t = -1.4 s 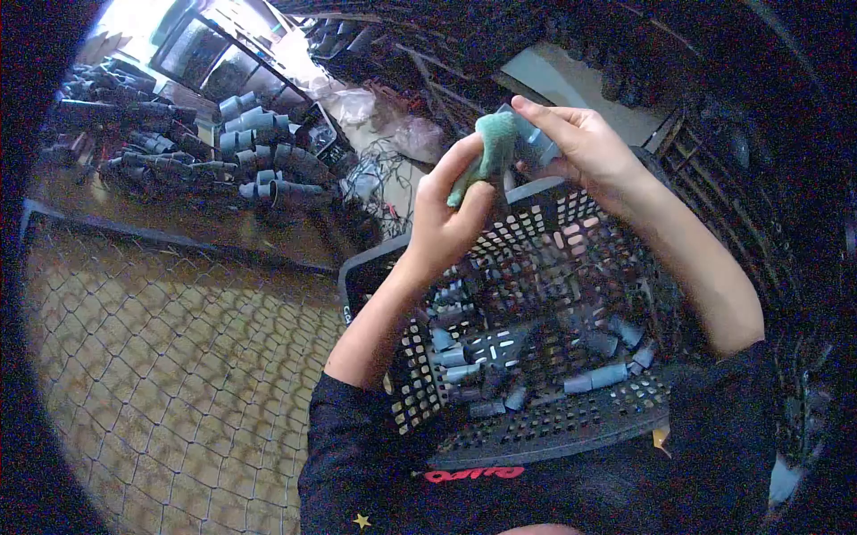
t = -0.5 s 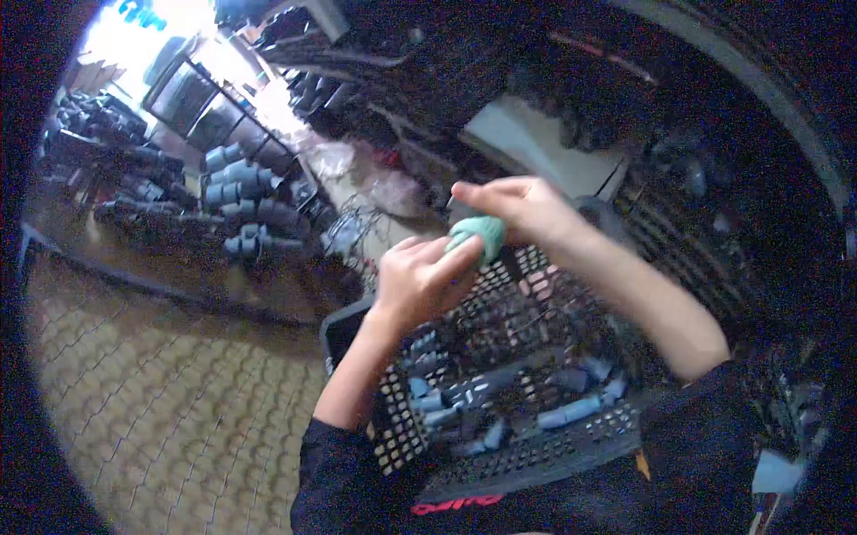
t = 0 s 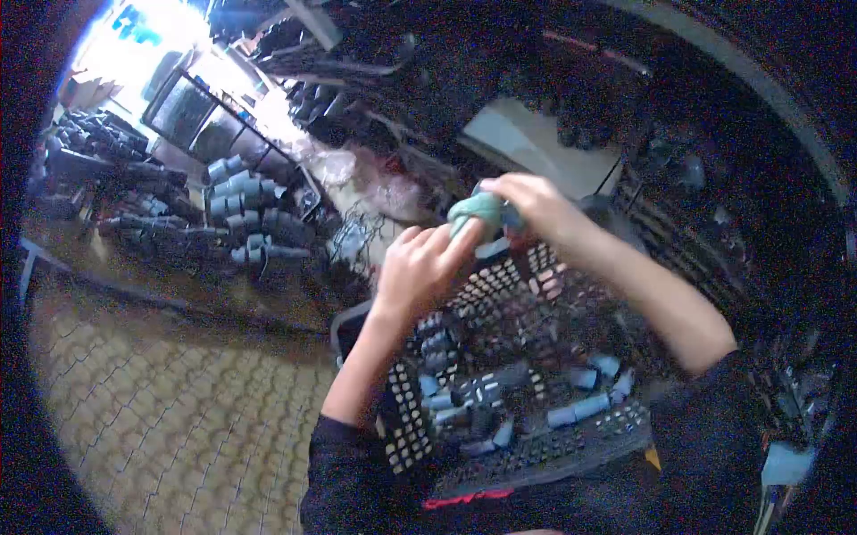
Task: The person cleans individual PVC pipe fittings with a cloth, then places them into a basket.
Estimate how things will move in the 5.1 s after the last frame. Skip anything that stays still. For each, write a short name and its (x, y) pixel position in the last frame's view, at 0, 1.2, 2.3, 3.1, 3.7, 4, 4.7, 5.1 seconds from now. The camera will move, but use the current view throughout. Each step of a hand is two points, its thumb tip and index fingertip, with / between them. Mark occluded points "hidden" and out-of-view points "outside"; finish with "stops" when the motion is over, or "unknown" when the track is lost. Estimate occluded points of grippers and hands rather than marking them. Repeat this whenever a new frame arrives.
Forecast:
green cloth: (477, 214) (473, 214) (504, 248) (460, 216) (486, 224) (491, 231) (476, 217) (461, 209)
left hand: (468, 254)/(476, 227) (474, 253)/(478, 223) (481, 267)/(501, 259) (461, 244)/(460, 224) (475, 260)/(483, 231) (476, 267)/(484, 237) (475, 253)/(475, 226) (465, 246)/(460, 216)
right hand: (490, 182)/(479, 202) (487, 174)/(478, 207) (478, 175)/(483, 215) (479, 173)/(468, 216) (481, 173)/(477, 208) (495, 169)/(478, 194) (484, 182)/(464, 201) (485, 184)/(469, 201)

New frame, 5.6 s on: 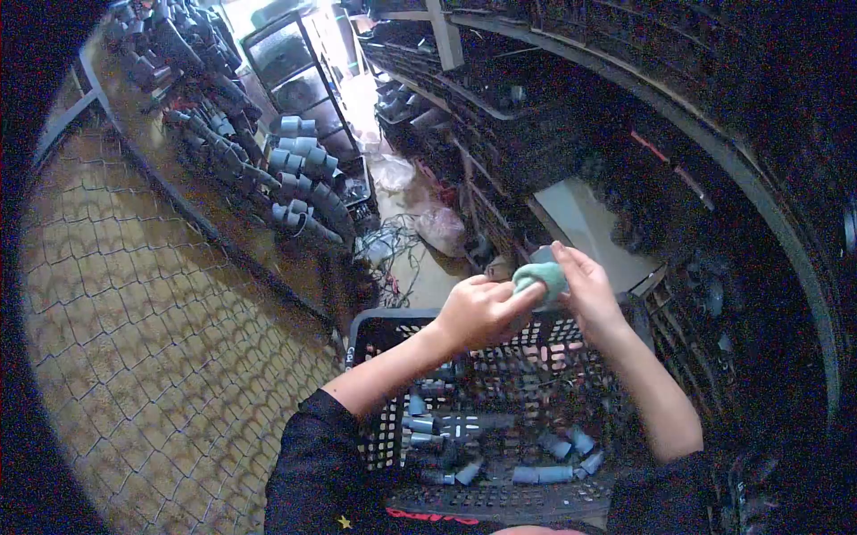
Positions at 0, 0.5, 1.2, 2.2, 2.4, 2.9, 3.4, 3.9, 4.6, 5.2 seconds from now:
green cloth: (538, 282) (527, 262) (523, 259) (538, 280) (524, 257) (529, 271) (532, 274) (525, 270) (512, 272) (483, 248)
grey PVC pipe fitting: (549, 266) (552, 269) (551, 269) (545, 265) (548, 273) (553, 268) (556, 270) (553, 278) (539, 268) (517, 276)
left hand: (522, 314)/(539, 289) (517, 295)/(530, 275) (516, 295)/(527, 270) (521, 309)/(537, 283) (513, 291)/(524, 261) (515, 301)/(524, 276) (516, 301)/(529, 272) (512, 298)/(526, 279) (499, 300)/(508, 276) (484, 286)/(486, 254)
right hand: (560, 245)/(540, 255) (562, 243)/(543, 254) (563, 246)/(544, 253) (561, 250)/(539, 259) (560, 249)/(537, 260) (565, 242)/(544, 265) (560, 246)/(540, 264) (554, 250)/(538, 272) (545, 239)/(521, 263) (528, 251)/(508, 252)

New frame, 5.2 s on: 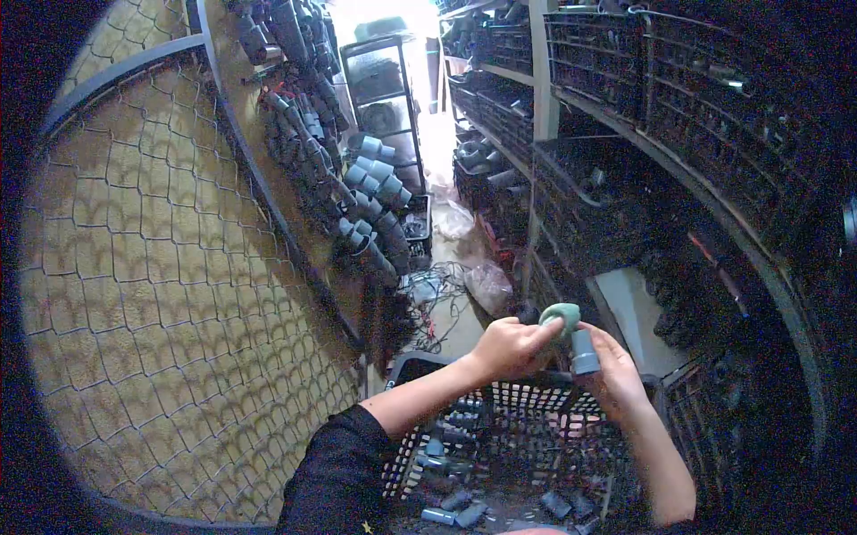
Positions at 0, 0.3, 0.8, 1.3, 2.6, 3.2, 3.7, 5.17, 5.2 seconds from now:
green cloth: (558, 320) (575, 359) (575, 354) (561, 316) (534, 327) (540, 326) (542, 322) (585, 348) (583, 343)
grey PVC pipe fitting: (583, 350) (604, 338) (607, 328) (621, 324) hidden hidden hidden hidden hidden
left hand: (550, 353)/(560, 326) (556, 375)/(576, 360) (577, 368)/(585, 346) (555, 326)/(562, 312) (539, 335)/(538, 327) (545, 336)/(542, 329) (542, 331)/(542, 326) (562, 366)/(578, 343) (562, 366)/(578, 343)
right hand: (598, 331)/(579, 328) (627, 321)/(614, 324) (608, 328)/(609, 316) (621, 318)/(626, 315) (622, 316)/(629, 304) (625, 287)/(627, 283) (536, 490)/(540, 482) (603, 316)/(579, 319) (601, 318)/(575, 325)

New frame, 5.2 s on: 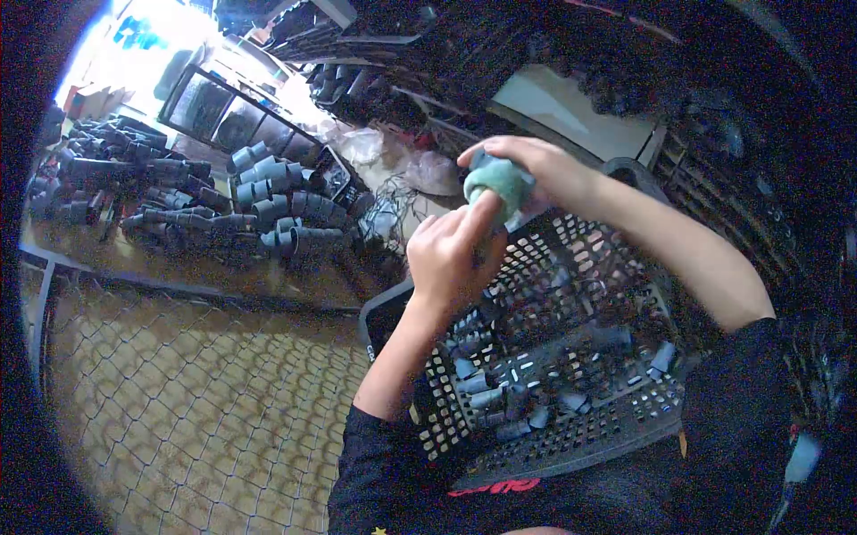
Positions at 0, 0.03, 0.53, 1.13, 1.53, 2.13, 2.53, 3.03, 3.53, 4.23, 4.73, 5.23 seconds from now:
green cloth: (497, 187) (490, 184) (497, 189) (504, 199) (495, 191) (512, 205) (494, 190) (485, 187) (505, 196) (511, 203) (495, 197) (517, 201)
grey PVC fitting with hex collar: (509, 181) (514, 188) (512, 185) (501, 179) (497, 172) (500, 171) (507, 185) (523, 170) (516, 173) (500, 170) (487, 169) (506, 174)
left hand: (487, 225)/(481, 189) (488, 224)/(481, 188) (494, 231)/(493, 190) (499, 231)/(505, 202) (490, 226)/(489, 191) (501, 231)/(510, 207) (487, 218)/(494, 195) (493, 218)/(486, 197) (492, 227)/(505, 201) (505, 235)/(515, 208) (497, 231)/(494, 202) (516, 236)/(519, 206)
right hand: (491, 137)/(471, 159) (490, 140)/(471, 169) (495, 131)/(474, 173) (496, 150)/(485, 186) (489, 143)/(487, 178) (495, 128)/(490, 171) (482, 150)/(495, 178) (500, 124)/(499, 164) (497, 126)/(499, 152) (508, 137)/(484, 165) (490, 147)/(470, 172) (504, 143)/(488, 171)

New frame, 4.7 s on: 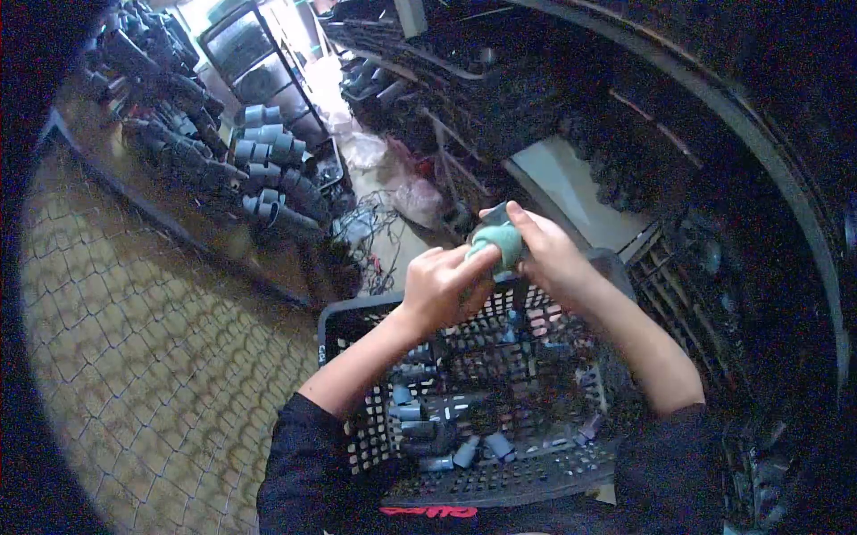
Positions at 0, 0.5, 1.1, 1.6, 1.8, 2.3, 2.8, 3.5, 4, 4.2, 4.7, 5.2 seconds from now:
green cloth: (497, 247) (515, 258) (496, 220) (515, 256) (491, 231) (513, 264) (499, 240) (511, 252) (499, 254) (495, 244) (481, 236) (455, 222)
grey PVC fitting with hex collar: (499, 222) (513, 232) (527, 226) (514, 226) (508, 221) (515, 237) (518, 255) (521, 237) (527, 242) (519, 239) (527, 217) (533, 198)
left hand: (487, 278)/(496, 252) (503, 287)/(516, 263) (495, 259)/(500, 233) (492, 281)/(509, 264) (481, 263)/(491, 239) (495, 281)/(509, 271) (488, 261)/(499, 244) (497, 285)/(508, 256) (500, 275)/(502, 245) (492, 260)/(503, 244) (485, 255)/(482, 230) (449, 209)/(462, 205)
right hand: (511, 205)/(482, 218) (522, 204)/(498, 223) (527, 194)/(508, 209) (517, 196)/(500, 218) (513, 195)/(494, 213) (527, 196)/(510, 233) (520, 206)/(498, 239) (526, 196)/(506, 229) (530, 197)/(515, 229) (512, 216)/(516, 226) (508, 246)/(499, 200) (524, 212)/(533, 188)

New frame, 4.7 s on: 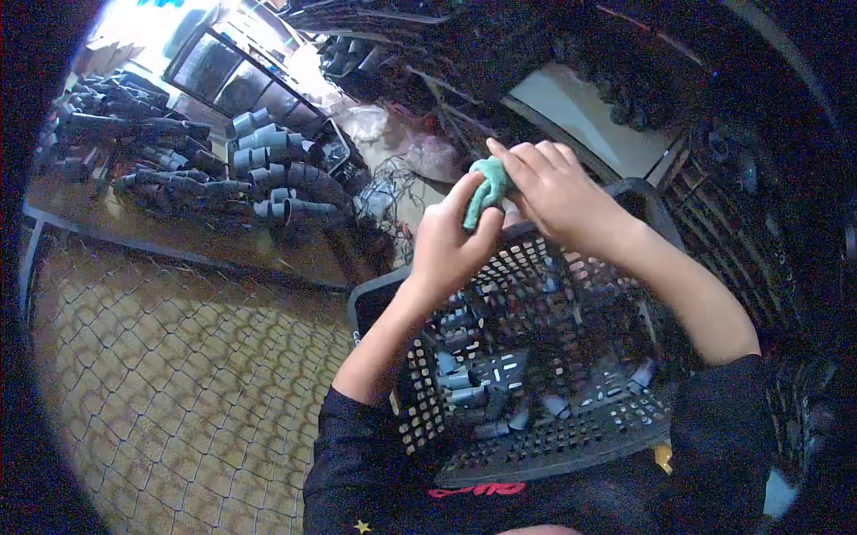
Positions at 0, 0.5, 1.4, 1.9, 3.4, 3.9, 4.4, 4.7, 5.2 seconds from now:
green cloth: (486, 187) (453, 178) (502, 190) (485, 189) (479, 172) (457, 162) (426, 184) (433, 192) (434, 156)
grey PVC fitting with hex collar: (532, 155) (536, 132) (515, 154) (511, 130) hidden hidden hidden hidden hidden
left hand: (494, 208)/(486, 180) (440, 167)/(458, 158) (505, 213)/(509, 195) (479, 183)/(496, 160) (485, 199)/(484, 171) (476, 186)/(463, 158) (418, 181)/(440, 166) (405, 168)/(428, 164) (430, 168)/(428, 149)
right hand: (519, 192)/(496, 143) (530, 150)/(534, 121) (516, 145)/(506, 154) (524, 117)/(510, 116) (482, 291)/(476, 288) (555, 277)/(538, 261) (567, 284)/(548, 271) (574, 297)/(557, 272) (499, 268)/(480, 233)

